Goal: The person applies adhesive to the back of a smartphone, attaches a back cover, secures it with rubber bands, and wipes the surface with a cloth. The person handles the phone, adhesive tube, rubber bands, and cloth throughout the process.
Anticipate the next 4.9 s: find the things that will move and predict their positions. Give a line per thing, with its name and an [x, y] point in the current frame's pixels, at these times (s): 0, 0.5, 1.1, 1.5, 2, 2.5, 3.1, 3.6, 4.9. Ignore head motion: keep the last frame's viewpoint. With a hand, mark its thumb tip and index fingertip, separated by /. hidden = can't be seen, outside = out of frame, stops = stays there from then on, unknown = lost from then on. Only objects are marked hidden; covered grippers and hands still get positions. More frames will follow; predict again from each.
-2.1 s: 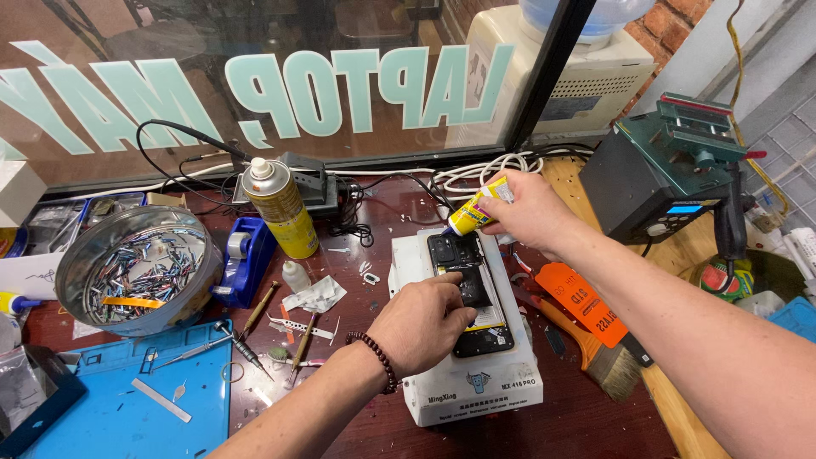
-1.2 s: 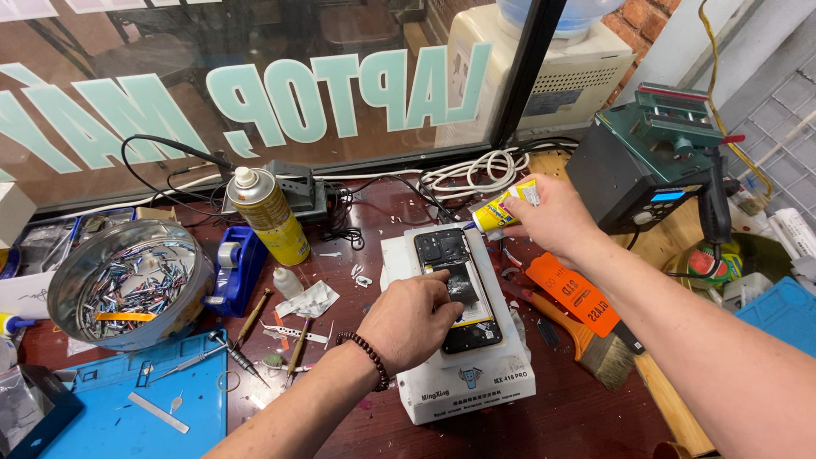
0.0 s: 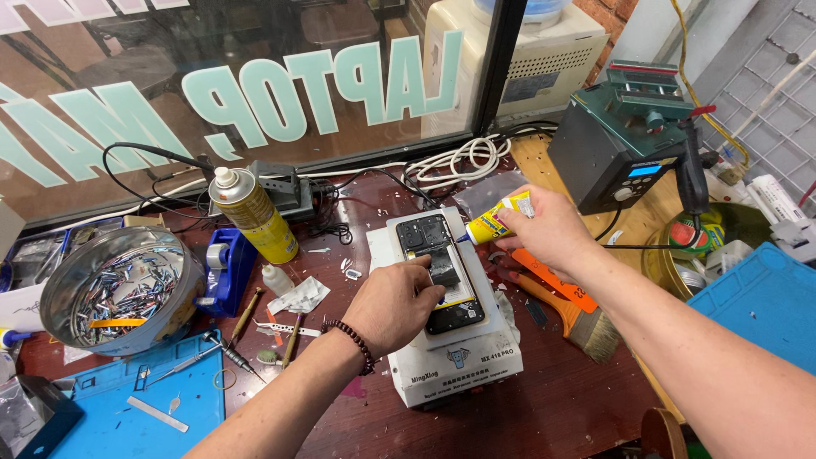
yellow adhesive tube: [500, 219] [505, 229] [509, 240] [515, 249] [521, 262] [527, 275] [508, 236] [434, 207] [443, 224]
small blue tube cap: hidden hidden hidden hidden hidden hidden hidden [389, 285] [381, 299]
left hand: [438, 292]/[429, 300] [439, 291]/[430, 297] [438, 291]/[428, 297] [437, 291]/[428, 295] [438, 291]/[427, 298] [438, 290]/[425, 298] [400, 271]/[396, 282] [384, 277]/[388, 297] [379, 275]/[376, 287]
right hand: [500, 211]/[498, 210] [505, 222]/[504, 220] [510, 233]/[506, 230] [514, 244]/[511, 240] [522, 255]/[518, 254] [527, 269]/[523, 269] [509, 240]/[506, 226] [431, 210]/[432, 199] [439, 224]/[440, 214]

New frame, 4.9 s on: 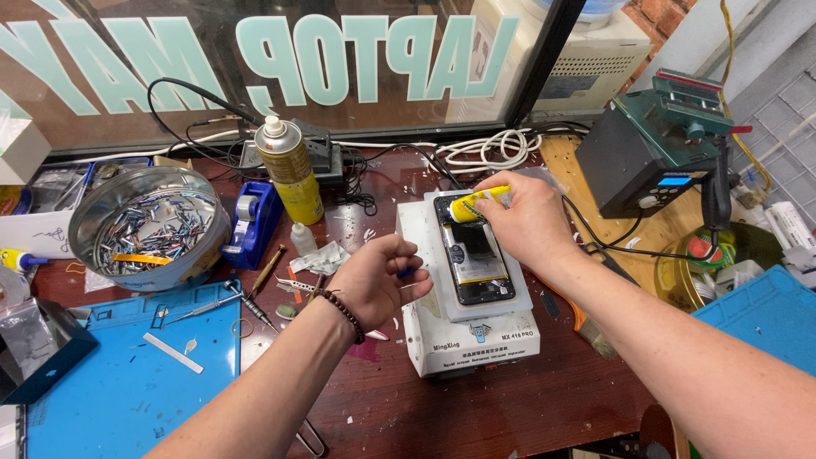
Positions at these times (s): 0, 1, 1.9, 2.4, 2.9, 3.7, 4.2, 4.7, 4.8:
left hand: [409, 245]/[405, 257] [443, 248]/[441, 243] [443, 245]/[435, 247] [441, 244]/[434, 242] [442, 236]/[434, 237] [441, 244]/[427, 240] [441, 242]/[436, 240] [407, 213]/[403, 220] [393, 216]/[389, 218]
right hand: [478, 202]/[479, 193] [483, 183]/[473, 185] stops

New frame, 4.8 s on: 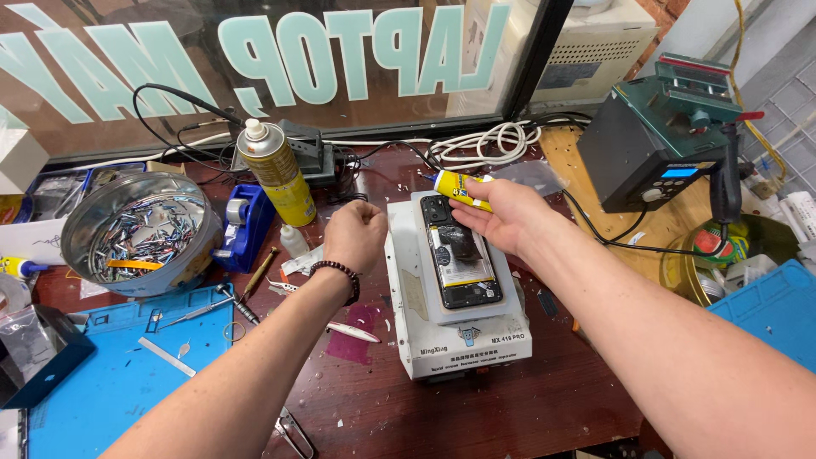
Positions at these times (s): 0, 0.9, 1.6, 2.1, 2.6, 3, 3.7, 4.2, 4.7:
yellow adhesive tube: [464, 191] [467, 191] [464, 191] [464, 192] [465, 192] [463, 190] [464, 192] [471, 199] [471, 208]
left hand: [383, 216]/[381, 218] [427, 239]/[423, 242] [426, 239]/[429, 237] [430, 242]/[435, 239] [430, 244]/[436, 238] [417, 233]/[410, 230] [358, 236]/[365, 228] [362, 256]/[363, 265] [383, 234]/[379, 262]
right hand: [470, 182]/[461, 181] [472, 183]/[464, 182] [471, 182]/[461, 182] [469, 182]/[461, 182] [470, 182]/[461, 184] [469, 182]/[461, 182] [471, 182]/[463, 182] [465, 199]/[474, 194] [466, 207]/[474, 198]

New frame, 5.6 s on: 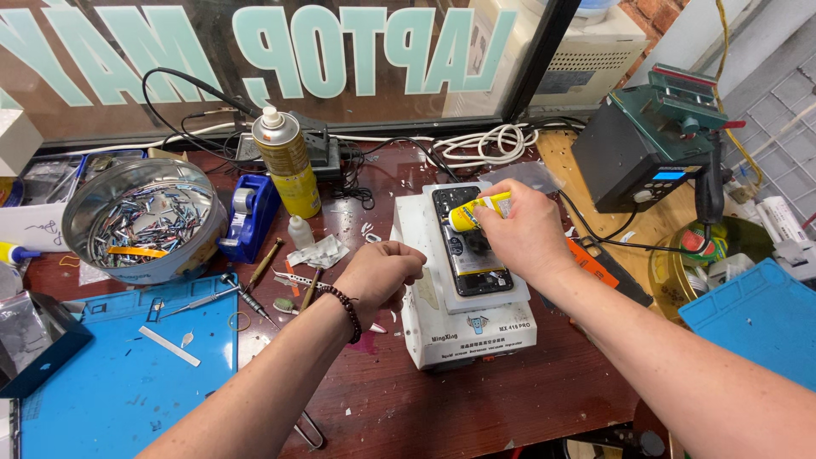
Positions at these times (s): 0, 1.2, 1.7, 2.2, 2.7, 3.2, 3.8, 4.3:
yellow adhesive tube: [482, 212] [486, 225] [489, 234] [493, 242] [496, 246] [497, 248] [497, 255] [505, 269]
left hand: [421, 268]/[422, 265] [424, 271]/[425, 257] [433, 279]/[434, 240] [434, 280]/[434, 241] [431, 275]/[425, 238] [448, 278]/[422, 245] [432, 284]/[415, 249] [435, 287]/[421, 250]
right hand: [477, 210]/[485, 202] [484, 223]/[488, 216] [488, 232]/[489, 224] [491, 240]/[494, 234] [493, 243]/[495, 237] [493, 245]/[497, 237] [495, 252]/[500, 244] [502, 265]/[506, 257]

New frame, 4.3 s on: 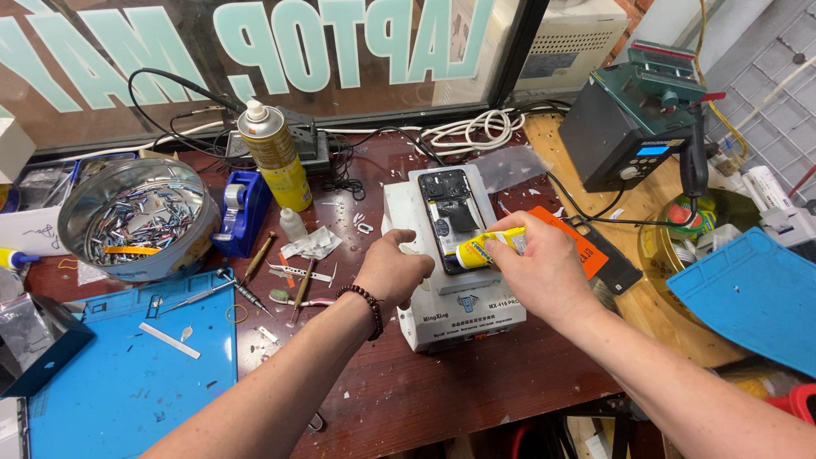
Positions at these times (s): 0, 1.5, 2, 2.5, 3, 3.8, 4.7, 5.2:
yellow adhesive tube: [491, 247] [539, 248] [547, 249] [549, 240] [531, 177] [490, 152] [499, 147] [419, 211]
left hand: [425, 270]/[411, 236] [424, 271]/[409, 237] [425, 269]/[411, 242] [404, 257]/[405, 259] [401, 256]/[393, 273] [399, 263]/[393, 272] [406, 247]/[399, 267] [388, 156]/[422, 187]
right hand: [488, 244]/[492, 236] [535, 245]/[535, 238] [544, 246]/[546, 238] [547, 236]/[546, 231] [528, 171]/[528, 166] [488, 151]/[492, 143] [494, 142]/[495, 136] [439, 242]/[423, 178]

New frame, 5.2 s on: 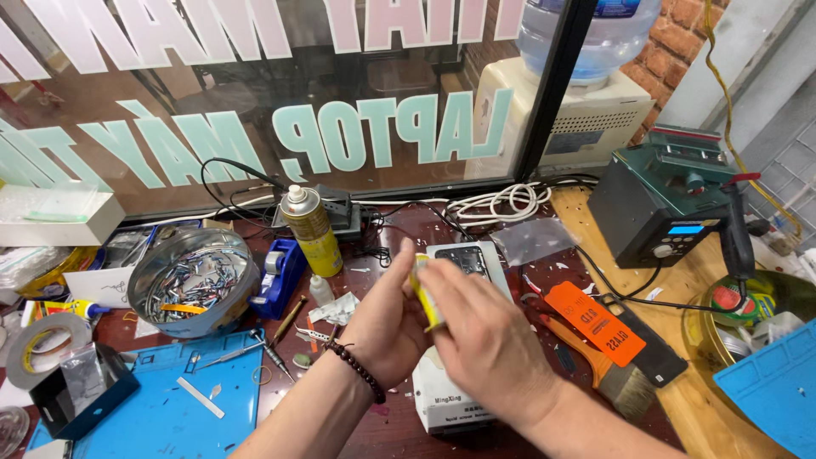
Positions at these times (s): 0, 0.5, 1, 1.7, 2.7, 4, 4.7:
yellow adhesive tube: [427, 293] [351, 327] [342, 339] [350, 342] [354, 342] [361, 348] [340, 348]
small blue tube cap: hidden hidden [358, 326] [358, 255] [366, 261] [377, 273] [374, 327]
left hand: [403, 239]/[434, 268] [346, 276]/[371, 299] [340, 287]/[364, 310] [364, 318]/[383, 331] [367, 318]/[385, 330] [378, 332]/[392, 341] [364, 358]/[352, 355]
right hand: [444, 326]/[427, 266] [374, 305]/[379, 287] [359, 336]/[363, 321] [362, 248]/[362, 235] [371, 254]/[370, 243] [379, 270]/[377, 254] [373, 314]/[382, 322]

